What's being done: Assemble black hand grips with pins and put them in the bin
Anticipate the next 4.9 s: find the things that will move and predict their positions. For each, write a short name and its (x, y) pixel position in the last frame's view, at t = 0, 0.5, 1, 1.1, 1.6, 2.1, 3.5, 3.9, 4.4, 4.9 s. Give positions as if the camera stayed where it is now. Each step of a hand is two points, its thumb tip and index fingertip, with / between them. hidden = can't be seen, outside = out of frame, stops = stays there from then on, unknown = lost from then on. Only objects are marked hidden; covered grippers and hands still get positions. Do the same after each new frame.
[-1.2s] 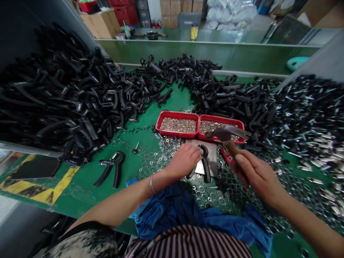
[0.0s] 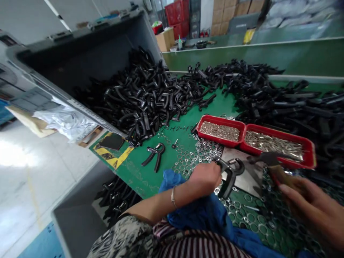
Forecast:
wooden-handled claw hammer: hidden (264, 207) (264, 227) stops
assembled black hand grip: (230, 174) (159, 155) stops
black grip handle with cross arm: hidden hidden hidden hidden (197, 142) (199, 139) (256, 164) (258, 163) (251, 161) (243, 162)
silver coil spring: hidden hidden hidden hidden hidden hidden (274, 171) (282, 165) (273, 165) (240, 143)
left hand: (220, 175)/(215, 172) (156, 153)/(152, 150) (167, 123)/(169, 125) (169, 121)/(171, 123) (196, 147)/(198, 144) (200, 144)/(197, 142) (268, 170)/(265, 168) (264, 171)/(266, 156) (254, 166)/(253, 155) (252, 149)/(250, 152)

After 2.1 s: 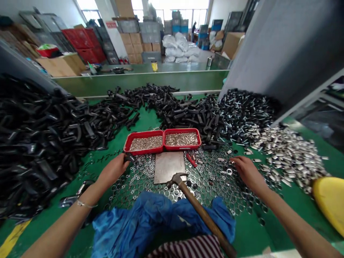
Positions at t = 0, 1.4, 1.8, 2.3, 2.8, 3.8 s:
black grip handle with cross arm: (129, 158) (169, 158) (169, 157) (168, 157) (157, 162) (167, 164)
silver coil spring: hidden (176, 157) (179, 152) (176, 153) (151, 148) (162, 154)
left hand: (131, 161)/(128, 160) (174, 159)/(175, 157) (172, 161)/(171, 150) (170, 160)/(168, 152) (158, 149)/(160, 152) (166, 155)/(169, 156)
right hand: (236, 164)/(230, 161) (178, 156)/(179, 156) (178, 154)/(179, 147) (173, 154)/(175, 151) (195, 161)/(195, 161) (172, 160)/(172, 160)

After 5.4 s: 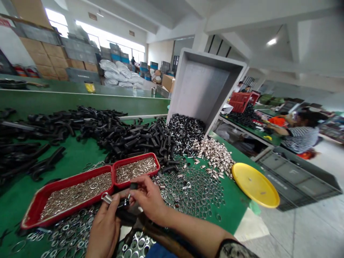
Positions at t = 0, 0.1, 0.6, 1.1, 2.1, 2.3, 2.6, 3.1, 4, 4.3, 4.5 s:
wooden-handled claw hammer: (164, 239) (164, 239) (164, 239) (164, 239) (164, 239) (164, 239) (164, 239) (156, 235) (161, 227) (165, 203) (165, 203)
black grip handle with cross arm: (123, 211) (122, 212) (119, 213) (118, 210) (124, 213) (122, 213) (124, 219) (122, 215) stops
silver coil spring: (107, 198) (106, 199) (104, 199) (109, 197) (113, 202) (109, 202) (119, 199) (132, 204) stops
adjusting screw with black knob: (131, 191) (131, 192) (127, 203) (125, 203) (125, 210) (124, 211) hidden hidden hidden hidden hidden
left hand: (122, 195)/(124, 193) (121, 194)/(125, 192) (119, 195)/(122, 190) (119, 199)/(119, 197) (117, 201)/(120, 200) (116, 202)/(119, 202) (123, 201)/(123, 203) (126, 172)/(127, 174) (113, 205)/(112, 206) (122, 202)/(119, 207) (123, 202)/(121, 207)
right hand: (129, 193)/(131, 182) (127, 195)/(131, 184) (128, 208)/(123, 198) (120, 209)/(127, 209) (120, 216)/(127, 221) (121, 216)/(128, 225) (128, 226)/(130, 228) (155, 239)/(149, 226) (151, 229)/(158, 240) (157, 208)/(159, 213) (158, 207)/(161, 213)

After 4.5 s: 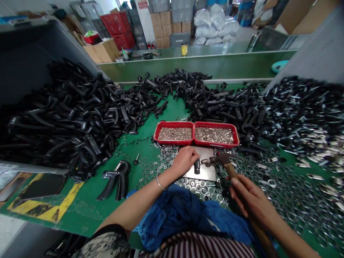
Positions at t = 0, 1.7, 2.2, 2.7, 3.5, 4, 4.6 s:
black grip handle with cross arm: (196, 165) (206, 176) (202, 175) (211, 198) (212, 187) (211, 186) (211, 181)
curved black grip handle: hidden hidden hidden (141, 123) (193, 171) (196, 169) (200, 168)
silver coil spring: (205, 162) (216, 175) (214, 174) (212, 173) hidden hidden hidden
left hand: (199, 156)/(196, 158) (161, 111)/(167, 110) unknown
right hand: (232, 180)/(231, 186) (213, 177)/(212, 172) (215, 164)/(203, 164) (215, 173)/(205, 180) (210, 166)/(211, 172) (208, 164)/(211, 168) (209, 166)/(210, 171)

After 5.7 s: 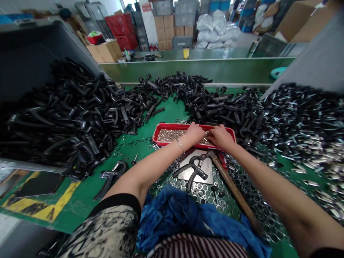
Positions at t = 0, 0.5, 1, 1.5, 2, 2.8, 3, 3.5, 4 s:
wooden-handled claw hammer: (229, 182) (229, 182) (229, 182) (229, 182) (229, 182) (227, 183) (229, 185) (226, 196) (228, 185)
curved black grip handle: (188, 165) (188, 165) (188, 165) (189, 164) (189, 163) (194, 159) (195, 159) (198, 160) (197, 162)
left hand: (202, 134)/(200, 137) (202, 132)/(202, 133) (188, 155)/(187, 155) (187, 162)/(185, 161) (185, 159)/(190, 157) (195, 165)/(194, 166) (200, 170)/(196, 164) (202, 167)/(197, 160) (202, 173)/(194, 157)
right hand: (208, 137)/(210, 136) (209, 134)/(208, 133) (207, 154)/(208, 155) (202, 157)/(201, 157) (203, 160)/(201, 157) (220, 172)/(225, 170) (218, 171)/(223, 171) (223, 181)/(220, 182) (224, 180)/(220, 173)

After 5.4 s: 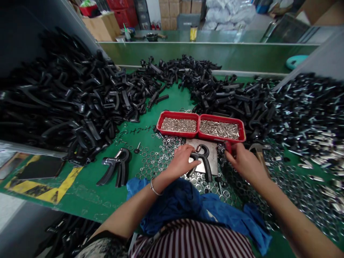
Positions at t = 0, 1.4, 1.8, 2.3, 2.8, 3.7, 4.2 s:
red-handled awl: (228, 148) (218, 143) (210, 142) (234, 148) (223, 153) stops
left hand: (200, 162)/(197, 152) (200, 162)/(196, 152) (201, 162)/(196, 152) (200, 163)/(196, 153) (171, 125)/(172, 124) (168, 118)/(170, 117) (176, 141)/(177, 141)
right hand: (226, 152)/(231, 151) (213, 145)/(216, 145) (203, 149)/(208, 148) (228, 150)/(229, 152) (194, 128)/(195, 131) (202, 140)/(203, 141) (201, 156)/(201, 156)

